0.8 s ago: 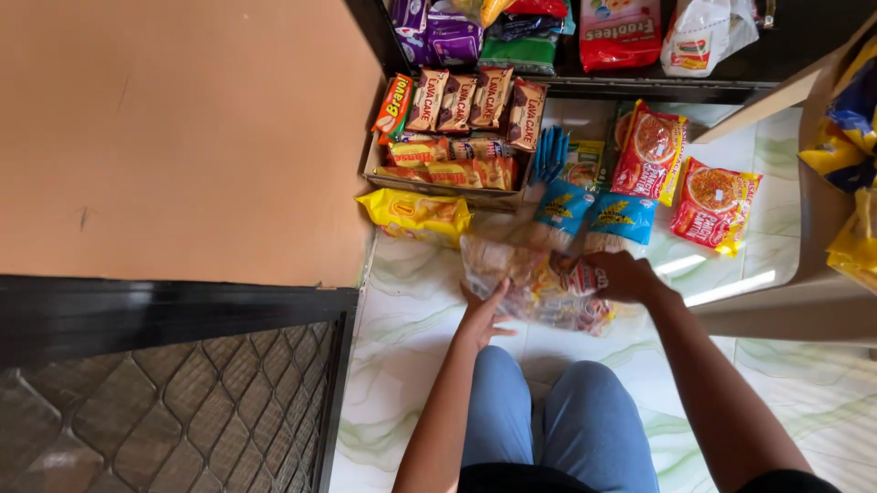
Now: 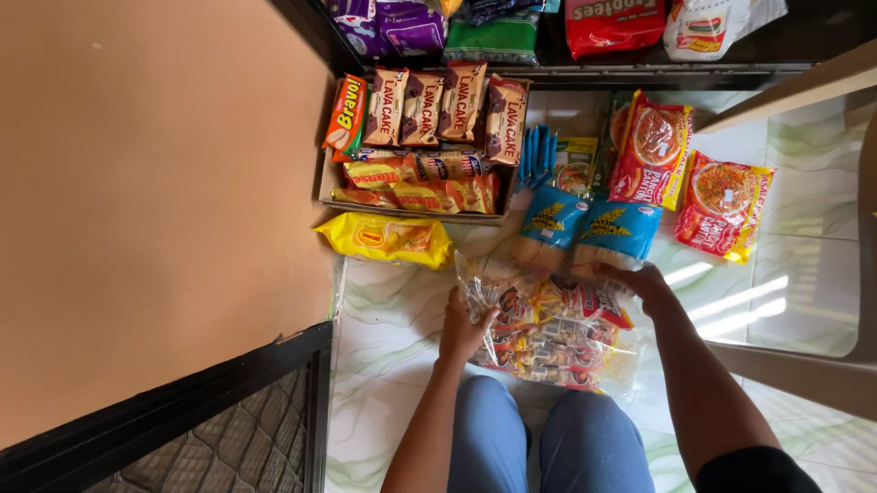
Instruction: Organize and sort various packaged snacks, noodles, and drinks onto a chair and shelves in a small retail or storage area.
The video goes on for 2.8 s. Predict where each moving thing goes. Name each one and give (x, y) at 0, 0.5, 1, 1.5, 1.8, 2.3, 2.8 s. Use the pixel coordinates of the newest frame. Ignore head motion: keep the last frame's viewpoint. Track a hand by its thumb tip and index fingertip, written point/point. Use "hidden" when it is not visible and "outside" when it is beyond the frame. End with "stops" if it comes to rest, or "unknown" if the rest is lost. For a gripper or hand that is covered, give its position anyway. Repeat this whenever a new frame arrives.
blue and clear noodle pack: (614, 240) (652, 221) (509, 271) (505, 261) (501, 260) (499, 264) (491, 288)
blue and clear noodle pack: (550, 226) (550, 226) (550, 226) (562, 214) (583, 209) (542, 263) (510, 277)
left hand: (497, 312)/(452, 285) (491, 304)/(447, 279) (502, 299)/(489, 279) (502, 295)/(479, 270) (498, 288)/(479, 264) stops
right hand: (599, 270)/(608, 269) (667, 224)/(648, 218) (526, 303)/(543, 267) (560, 236)/(572, 234) (575, 224)/(593, 211) (563, 267)/(565, 263) (538, 281)/(565, 263)

